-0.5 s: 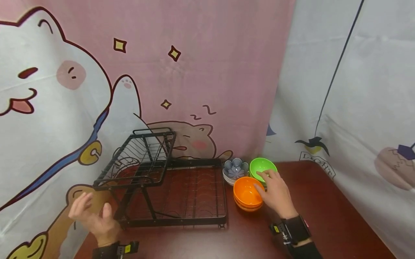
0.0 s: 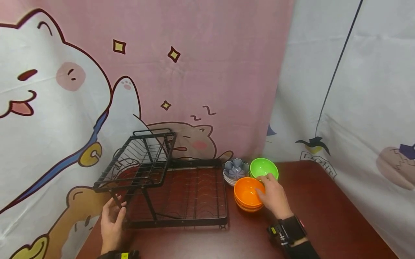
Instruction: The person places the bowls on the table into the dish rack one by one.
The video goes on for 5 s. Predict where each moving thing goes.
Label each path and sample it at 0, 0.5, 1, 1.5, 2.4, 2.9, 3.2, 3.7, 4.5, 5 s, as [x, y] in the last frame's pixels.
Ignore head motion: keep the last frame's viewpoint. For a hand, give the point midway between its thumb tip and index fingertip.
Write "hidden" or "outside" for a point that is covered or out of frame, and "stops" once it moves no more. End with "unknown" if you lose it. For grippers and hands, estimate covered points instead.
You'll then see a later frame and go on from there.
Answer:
orange plastic bowl: [249, 191] [249, 191] [250, 189] [257, 180] [256, 182] [243, 180] [228, 170] [204, 160] [187, 170] [186, 173]
left hand: [116, 204] [122, 207] [122, 212] [124, 212] [132, 212] stops
right hand: [258, 186] [262, 187] [265, 184] [266, 178] [264, 178] [252, 174] [237, 164] [207, 155] [187, 165] [188, 167]

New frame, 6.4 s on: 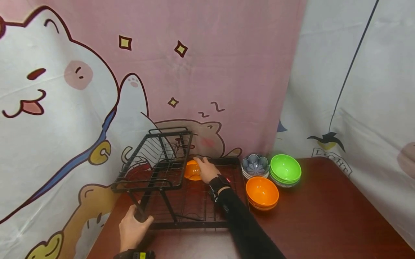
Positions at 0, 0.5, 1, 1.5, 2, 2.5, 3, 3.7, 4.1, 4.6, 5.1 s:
orange plastic bowl: [262, 191] [262, 191] [262, 191] [262, 191] [262, 191] [262, 191] [262, 191] [268, 189] [270, 189] [281, 169] [280, 173]
right hand: [195, 166] [196, 166] [196, 165] [200, 162] [235, 163] [260, 177] [269, 183] [273, 185] [275, 181] [283, 169] [281, 171]

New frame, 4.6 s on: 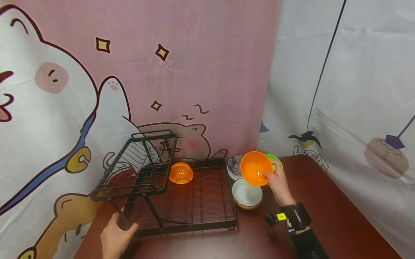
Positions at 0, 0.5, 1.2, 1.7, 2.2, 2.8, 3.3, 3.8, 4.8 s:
orange plastic bowl: [256, 168] [257, 172] [247, 170] [210, 160] [182, 175] [178, 176] [178, 180] stops
right hand: [266, 168] [264, 170] [254, 165] [216, 155] [181, 169] [176, 175] stops

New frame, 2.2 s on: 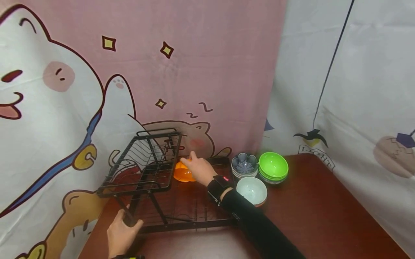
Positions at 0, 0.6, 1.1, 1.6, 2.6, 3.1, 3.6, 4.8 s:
right hand: [185, 167] [181, 173] [180, 175] [183, 174] [182, 174] [183, 174] [205, 164] [257, 178]

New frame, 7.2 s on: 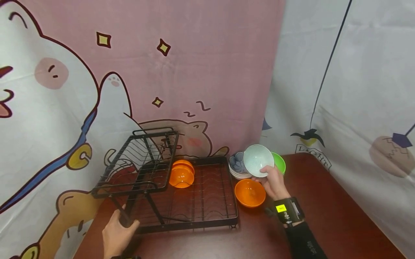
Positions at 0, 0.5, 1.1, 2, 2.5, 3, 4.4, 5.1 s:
pale blue-white bowl: [258, 160] [221, 156] [180, 174] [176, 184] [179, 184] [179, 183] [182, 181] [182, 181]
right hand: [264, 163] [229, 153] [181, 172] [175, 181] [178, 179] [180, 180] [244, 175] [256, 188]

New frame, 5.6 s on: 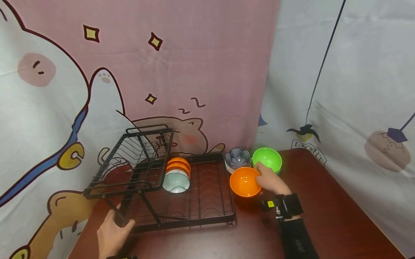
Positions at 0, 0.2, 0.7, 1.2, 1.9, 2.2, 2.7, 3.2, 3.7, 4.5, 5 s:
orange plastic bowl: [246, 182] [249, 173] [260, 160] [268, 155] [259, 157] [244, 161] [195, 168] [170, 186] [171, 189] [174, 189] [175, 188]
right hand: [256, 178] [259, 171] [261, 159] [268, 154] [265, 156] [251, 156] [200, 163] [168, 187] [168, 186] [172, 184] [178, 179]

